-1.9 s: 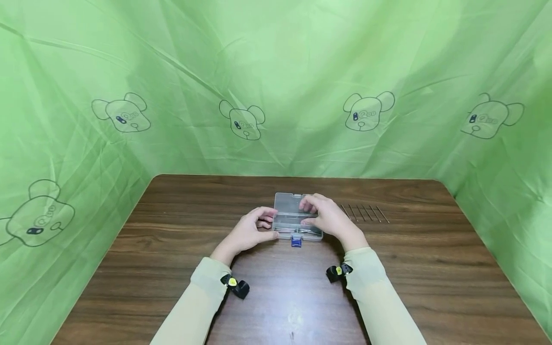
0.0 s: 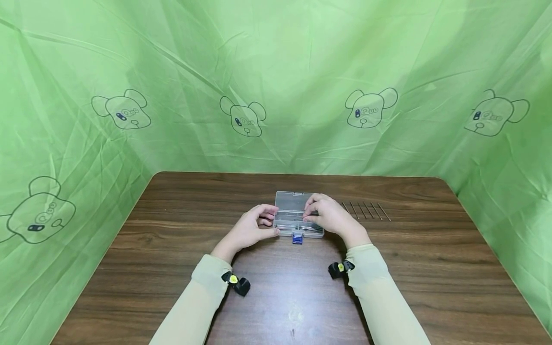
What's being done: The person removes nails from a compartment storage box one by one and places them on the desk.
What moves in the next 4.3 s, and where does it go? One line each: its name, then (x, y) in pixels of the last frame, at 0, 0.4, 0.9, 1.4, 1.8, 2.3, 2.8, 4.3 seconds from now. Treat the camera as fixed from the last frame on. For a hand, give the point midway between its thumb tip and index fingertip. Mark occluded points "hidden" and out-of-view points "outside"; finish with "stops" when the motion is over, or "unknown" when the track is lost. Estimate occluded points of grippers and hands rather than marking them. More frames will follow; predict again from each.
thin metal nail: hidden (305, 219) (304, 215) (308, 211) (316, 205) (351, 196) (390, 197) (391, 211)
right hand: (303, 222) (304, 222) (305, 220) (307, 213) (315, 208) (355, 200) (393, 201) (394, 213)

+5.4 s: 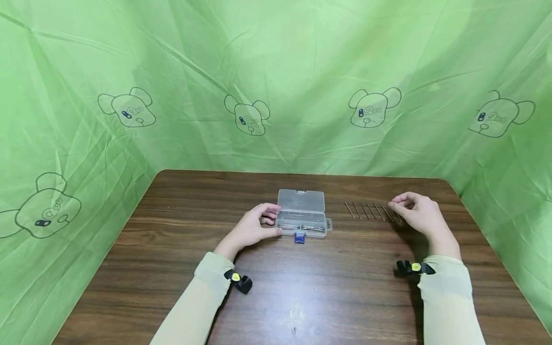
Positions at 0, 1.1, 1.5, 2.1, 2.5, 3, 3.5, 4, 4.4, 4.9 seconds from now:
thin metal nail: hidden hidden hidden hidden hidden hidden hidden (286, 219) (288, 210) (296, 205)
right hand: (392, 204) (320, 208) (292, 221) (283, 228) (282, 229) (282, 229) (283, 229) (286, 221) (289, 212) (295, 208)

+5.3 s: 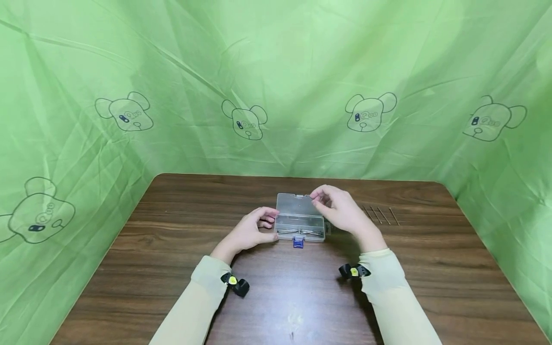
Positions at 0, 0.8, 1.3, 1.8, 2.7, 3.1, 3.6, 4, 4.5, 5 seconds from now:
thin metal nail: (312, 199) (377, 189) (399, 198) (403, 212) (401, 214) (401, 214) stops
right hand: (312, 201) (378, 190) (400, 200) (403, 211) (402, 215) (402, 216) (403, 214) (400, 207) (380, 201) (352, 203)

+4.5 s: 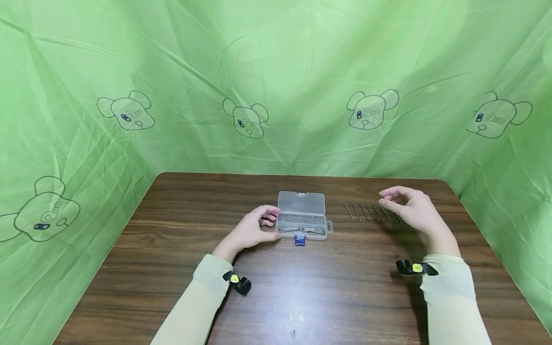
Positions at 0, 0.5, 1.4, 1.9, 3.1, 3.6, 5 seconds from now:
thin metal nail: hidden hidden hidden hidden hidden (285, 225) (341, 205)
right hand: (382, 199) (354, 201) (292, 220) (282, 230) (284, 233) (282, 225) (338, 205)

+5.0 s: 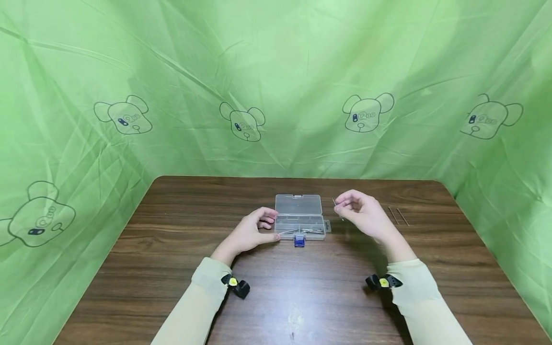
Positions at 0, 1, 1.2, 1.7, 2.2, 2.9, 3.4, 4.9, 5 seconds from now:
thin metal nail: (337, 208) (353, 228) (353, 229) (354, 233) (355, 237) (351, 239) stops
right hand: (335, 208) (353, 226) (353, 229) (354, 234) (354, 238) (356, 236) (349, 234) (284, 230) (284, 231)

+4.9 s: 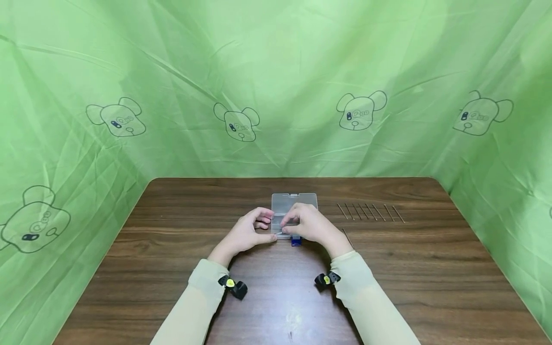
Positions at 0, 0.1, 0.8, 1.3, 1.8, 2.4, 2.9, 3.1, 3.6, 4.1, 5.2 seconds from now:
thin metal nail: hidden hidden hidden hidden hidden hidden hidden hidden hidden (280, 232) (284, 211)
right hand: (280, 230) (280, 231) (278, 234) (278, 234) (278, 231) (279, 233) (279, 234) (279, 234) (279, 235) (278, 235) (283, 213)

